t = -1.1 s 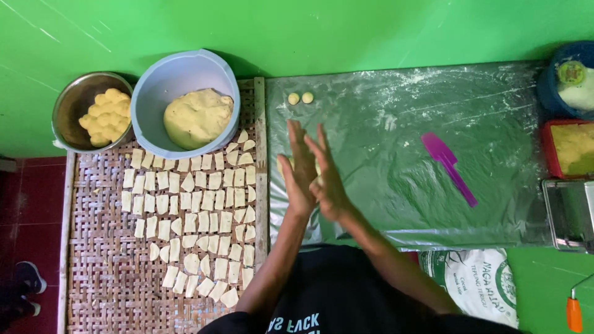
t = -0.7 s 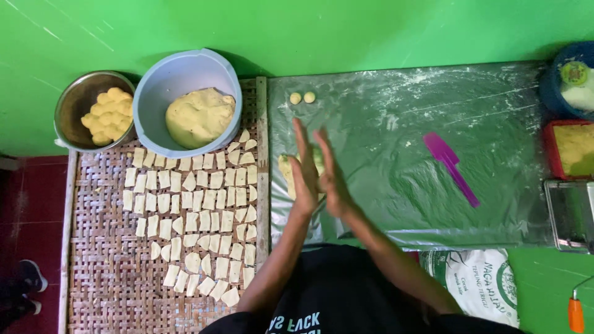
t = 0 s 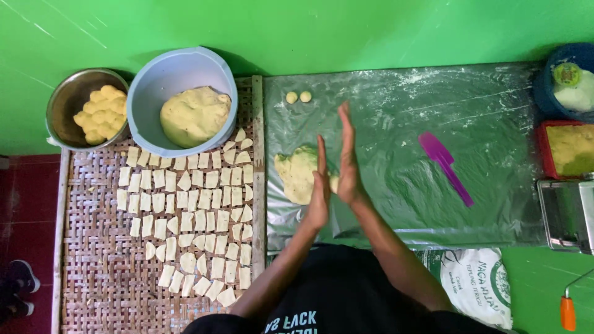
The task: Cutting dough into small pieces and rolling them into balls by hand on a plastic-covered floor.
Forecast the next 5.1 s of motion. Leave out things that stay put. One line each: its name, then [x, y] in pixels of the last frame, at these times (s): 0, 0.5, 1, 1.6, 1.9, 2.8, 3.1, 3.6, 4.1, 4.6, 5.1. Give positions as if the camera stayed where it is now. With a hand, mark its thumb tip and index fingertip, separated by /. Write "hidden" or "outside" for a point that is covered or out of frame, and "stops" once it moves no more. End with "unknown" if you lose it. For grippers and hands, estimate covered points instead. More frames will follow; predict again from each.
small dough ball: [334, 184] [334, 184] [323, 193] [333, 191] [321, 189] [329, 190] [331, 190] [316, 192] [316, 189] [340, 189] [347, 162]
left hand: [315, 166]/[320, 135] [324, 171]/[325, 133] [295, 157]/[301, 122] [317, 166]/[314, 137] [295, 155]/[299, 123] [309, 155]/[310, 124] [299, 166]/[308, 132] [299, 155]/[310, 137] [311, 165]/[326, 163] [326, 174]/[344, 174] [342, 166]/[330, 160]
right hand: [341, 157]/[338, 113] [326, 180]/[321, 134] [338, 177]/[331, 128] [339, 183]/[331, 127] [335, 183]/[321, 136] [358, 161]/[347, 110] [344, 168]/[337, 122] [316, 197]/[307, 144] [325, 163]/[321, 140] [340, 199]/[334, 181] [346, 169]/[343, 149]

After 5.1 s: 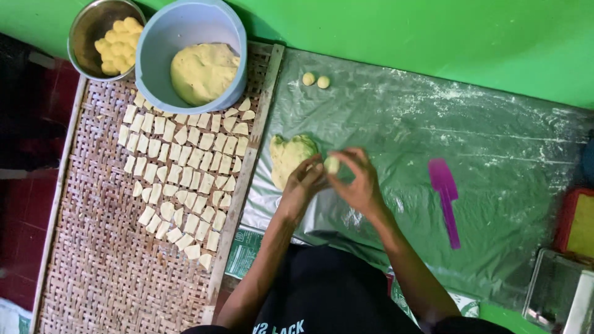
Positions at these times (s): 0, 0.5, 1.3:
small dough ball: [331, 164] [334, 99] [335, 106]
left hand: [324, 167]/[319, 154] [306, 164]/[296, 145] [307, 171]/[296, 153]
right hand: [329, 171]/[331, 150] [332, 108]/[337, 92] [330, 115]/[336, 99]

